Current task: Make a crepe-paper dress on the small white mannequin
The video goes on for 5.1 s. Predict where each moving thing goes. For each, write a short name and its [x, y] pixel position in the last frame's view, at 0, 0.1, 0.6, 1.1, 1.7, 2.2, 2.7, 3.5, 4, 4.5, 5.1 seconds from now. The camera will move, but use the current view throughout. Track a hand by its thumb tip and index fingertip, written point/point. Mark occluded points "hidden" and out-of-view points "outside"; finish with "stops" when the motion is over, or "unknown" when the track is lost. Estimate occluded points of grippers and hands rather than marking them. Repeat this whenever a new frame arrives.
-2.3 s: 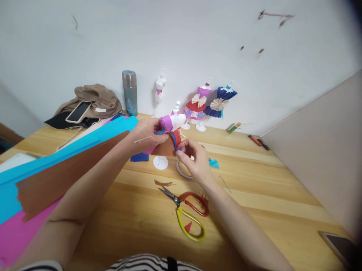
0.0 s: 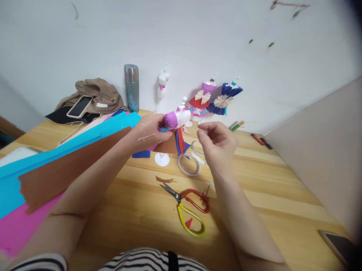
small white mannequin with purple bodice and multicolored crepe-paper skirt: [173, 129] [173, 129] [173, 129] [173, 129] [173, 129] [173, 129] [168, 128] [153, 182] [153, 184] stops
left hand: [174, 133]/[175, 128] [174, 133]/[175, 128] [172, 132]/[174, 128] [172, 132]/[172, 130] [172, 132]/[171, 129] [172, 131]/[173, 129] [169, 131]/[169, 126] [147, 173]/[144, 173] [141, 179]/[144, 185] [131, 193]/[133, 202] [132, 188]/[140, 187]
right hand: [198, 129]/[199, 129] [202, 130]/[202, 126] [187, 133]/[185, 134] [188, 134]/[186, 139] [178, 136]/[179, 140] [181, 132]/[186, 137] [172, 127]/[176, 131] [146, 167]/[145, 169] [146, 171]/[147, 171] [145, 170]/[147, 170] [145, 169]/[141, 161]

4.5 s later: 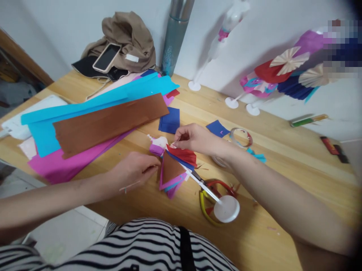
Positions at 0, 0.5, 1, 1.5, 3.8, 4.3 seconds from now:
left hand: [156, 166]/[156, 174] [157, 161]/[164, 162] [158, 163]/[165, 163] [163, 163]/[165, 163] [154, 156]/[160, 155] [179, 142]/[176, 138]
right hand: [173, 146]/[176, 146] [174, 144]/[170, 134] [177, 167]/[173, 159] [181, 153]/[177, 157] [199, 184]/[200, 192] [200, 184]/[200, 192]

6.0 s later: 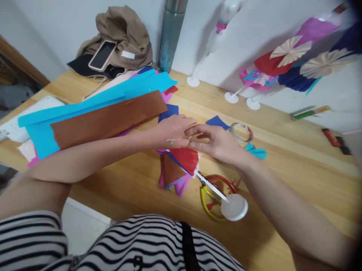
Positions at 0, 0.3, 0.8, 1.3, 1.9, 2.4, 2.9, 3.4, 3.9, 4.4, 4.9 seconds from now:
left hand: [192, 142]/[193, 133] [189, 142]/[194, 123] [186, 136]/[186, 133] [175, 145]/[176, 146] [178, 133]/[178, 135] [186, 129]/[182, 136] [171, 147]/[183, 148] [173, 148]/[188, 151] [174, 146]/[182, 148] [168, 148]/[173, 149] [166, 139]/[167, 140]
right hand: [187, 143]/[186, 139] [183, 147]/[186, 145] [185, 143]/[187, 143] [188, 141]/[186, 139] [194, 166]/[182, 155] [194, 155]/[186, 154] [195, 162]/[182, 161] [196, 153]/[190, 153] [205, 172]/[191, 162] [181, 145]/[178, 147] [176, 148]/[178, 150]

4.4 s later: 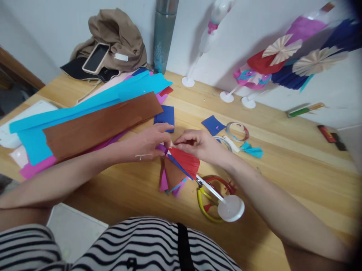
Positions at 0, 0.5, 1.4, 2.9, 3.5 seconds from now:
left hand: [163, 150]/[168, 151] [161, 141]/[162, 142] [167, 160]/[160, 165] [166, 163]/[161, 171] [166, 171]/[157, 175]
right hand: [176, 146]/[173, 149] [171, 149]/[173, 151] [172, 150]/[173, 153] [175, 165]/[171, 170] [175, 172]/[168, 170]

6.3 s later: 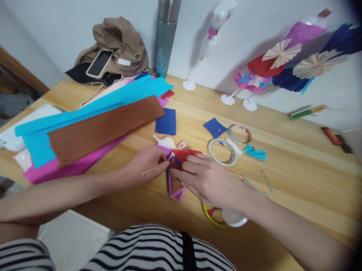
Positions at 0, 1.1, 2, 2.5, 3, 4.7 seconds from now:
left hand: [169, 165]/[161, 168] [171, 158]/[169, 163] [175, 156]/[173, 161] [177, 154]/[178, 157] [171, 153]/[171, 154] [174, 151]/[179, 156]
right hand: [180, 178]/[172, 175] [189, 153]/[182, 151] [191, 152]/[183, 150] [191, 140]/[185, 139] [184, 144]/[177, 146] [184, 143]/[182, 145]

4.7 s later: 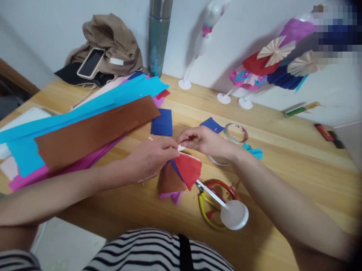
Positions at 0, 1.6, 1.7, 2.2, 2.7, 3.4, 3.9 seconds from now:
right hand: [180, 145]/[178, 147] [184, 152]/[182, 156] [184, 159]/[183, 161] [183, 163]/[176, 163] [177, 147]/[173, 151] [175, 151]/[177, 155] [175, 151]/[176, 154]

